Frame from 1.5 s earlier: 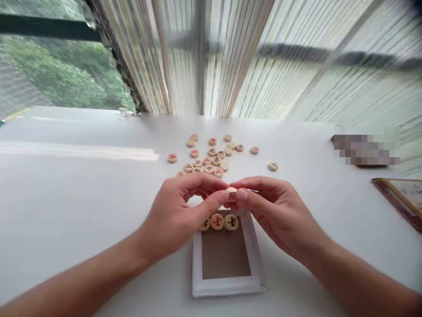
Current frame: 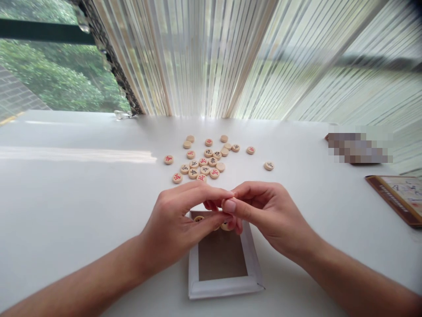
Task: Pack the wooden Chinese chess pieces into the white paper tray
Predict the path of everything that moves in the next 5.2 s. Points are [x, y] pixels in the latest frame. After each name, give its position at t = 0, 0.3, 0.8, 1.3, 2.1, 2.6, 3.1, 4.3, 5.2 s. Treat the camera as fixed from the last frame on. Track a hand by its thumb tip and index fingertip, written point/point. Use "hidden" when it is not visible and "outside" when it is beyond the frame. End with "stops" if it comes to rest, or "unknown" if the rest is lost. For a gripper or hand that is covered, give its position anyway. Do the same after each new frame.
wooden chess piece with red 相: [228, 205] [231, 206] [227, 203] [226, 200] [226, 190] [225, 192] [225, 192] [225, 198] [227, 210]
left hand: [231, 213]/[237, 205] [231, 211]/[235, 201] [229, 212]/[233, 201] [228, 210]/[232, 194] [224, 199]/[226, 180] [222, 201]/[221, 181] [221, 200]/[223, 184] [226, 211]/[231, 186] [233, 223]/[233, 204]
right hand: [221, 216]/[224, 210] [223, 222]/[225, 209] [225, 215]/[217, 204] [227, 214]/[216, 189] [227, 205]/[226, 184] [227, 209]/[228, 184] [227, 210]/[226, 183] [224, 204]/[227, 214] [226, 212]/[231, 216]

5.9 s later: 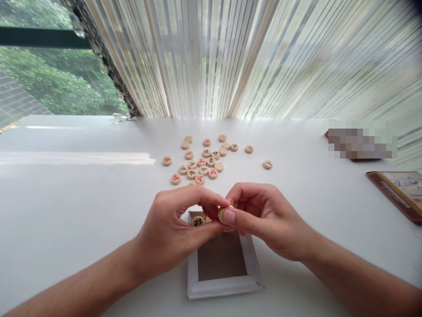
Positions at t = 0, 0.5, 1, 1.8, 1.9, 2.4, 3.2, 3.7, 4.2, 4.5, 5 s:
wooden chess piece with red 相: [226, 214] [223, 201] [225, 212] [242, 216] [242, 217] [240, 221] [238, 223] stops
left hand: [227, 222]/[229, 211] [225, 212]/[223, 198] [217, 214]/[226, 217] [205, 198]/[219, 202] [205, 198]/[217, 202] [206, 199]/[220, 206] [207, 200]/[221, 207] [207, 200]/[220, 206] [197, 189]/[209, 192] [174, 163]/[181, 162] [176, 164]/[180, 162]
right hand: [218, 232]/[231, 221] [218, 219]/[220, 208] [224, 222]/[218, 216] [247, 222]/[240, 220] [246, 222]/[239, 221] [247, 228]/[239, 227] [245, 228]/[237, 229] [243, 227]/[237, 228] [246, 211]/[245, 216] [254, 187]/[259, 199] [252, 184]/[258, 195]

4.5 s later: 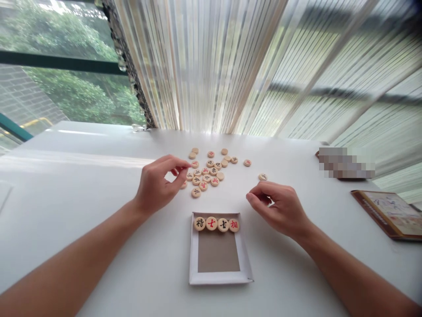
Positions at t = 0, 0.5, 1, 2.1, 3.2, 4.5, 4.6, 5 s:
wooden chess piece with red 相: [211, 154] [211, 154] [211, 154] [214, 155] [223, 194] [222, 202] [222, 202] [224, 198]
left hand: [185, 169]/[191, 170] [186, 171]/[188, 170] [190, 175]/[193, 176] [192, 175]/[196, 176] [222, 195]/[221, 192] [227, 207]/[226, 201] [227, 207]/[227, 201] [225, 201]/[227, 191]
right hand: [250, 195]/[254, 205] [248, 192]/[253, 202] [230, 173]/[229, 178] [215, 155]/[209, 153] [224, 197]/[224, 186] [224, 206]/[225, 199] [224, 206]/[225, 201] [228, 200]/[226, 190]

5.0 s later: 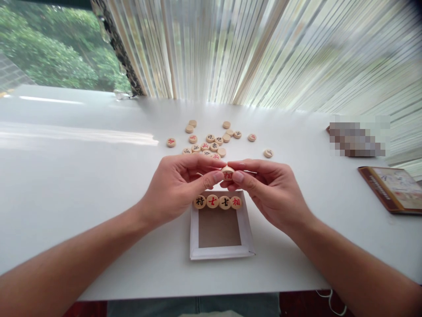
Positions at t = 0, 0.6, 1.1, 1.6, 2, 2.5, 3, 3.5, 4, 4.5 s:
wooden chess piece with red 相: [228, 173] [228, 173] [231, 182] [230, 183] [233, 183] [230, 180] [230, 179] [230, 173] stops
left hand: [229, 178]/[230, 167] [234, 187]/[229, 165] [231, 189]/[233, 180] [232, 190]/[234, 184] [230, 189]/[233, 180] [232, 196]/[232, 176] [235, 197]/[232, 174] [232, 194]/[229, 165] stops
right hand: [232, 177]/[230, 165] [230, 179]/[227, 165] [222, 202]/[230, 178] [228, 184]/[230, 181] [224, 198]/[229, 178] [227, 192]/[223, 171] [226, 195]/[226, 164] [229, 186]/[230, 163] [227, 197]/[229, 164] [225, 195]/[227, 163]

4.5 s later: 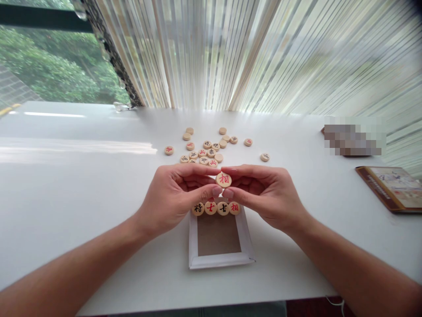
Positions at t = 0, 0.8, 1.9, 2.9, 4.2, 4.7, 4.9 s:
wooden chess piece with red 相: [224, 180] [223, 188] [225, 193] [226, 194] [229, 198] [243, 181] [242, 191]
left hand: [228, 200]/[224, 172] [226, 200]/[233, 182] [231, 207]/[229, 187] [228, 206]/[231, 191] [220, 199]/[229, 202] [205, 180]/[218, 176] [204, 180]/[217, 176]
right hand: [222, 201]/[222, 170] [219, 208]/[221, 197] [219, 219]/[227, 205] [222, 201]/[228, 212] [229, 208]/[226, 202] [241, 188]/[242, 184] [241, 198]/[241, 195]

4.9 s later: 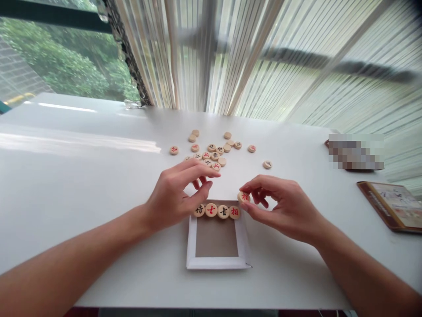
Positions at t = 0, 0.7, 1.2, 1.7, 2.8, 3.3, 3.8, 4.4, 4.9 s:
wooden chess piece with red 相: [243, 196] [237, 212] stops
left hand: [207, 182]/[220, 180] [207, 181]/[219, 180] [206, 182]/[218, 181] [206, 178]/[217, 178] [195, 159]/[199, 159] [190, 156]/[195, 153] [190, 159]/[197, 160] stops
right hand: [241, 203]/[242, 200] [238, 216]/[237, 214] [237, 217]/[237, 214] [243, 205]/[245, 204] [261, 180]/[264, 192] [256, 180]/[259, 193] [236, 170]/[234, 173] [214, 159]/[214, 158] [216, 155]/[219, 156]

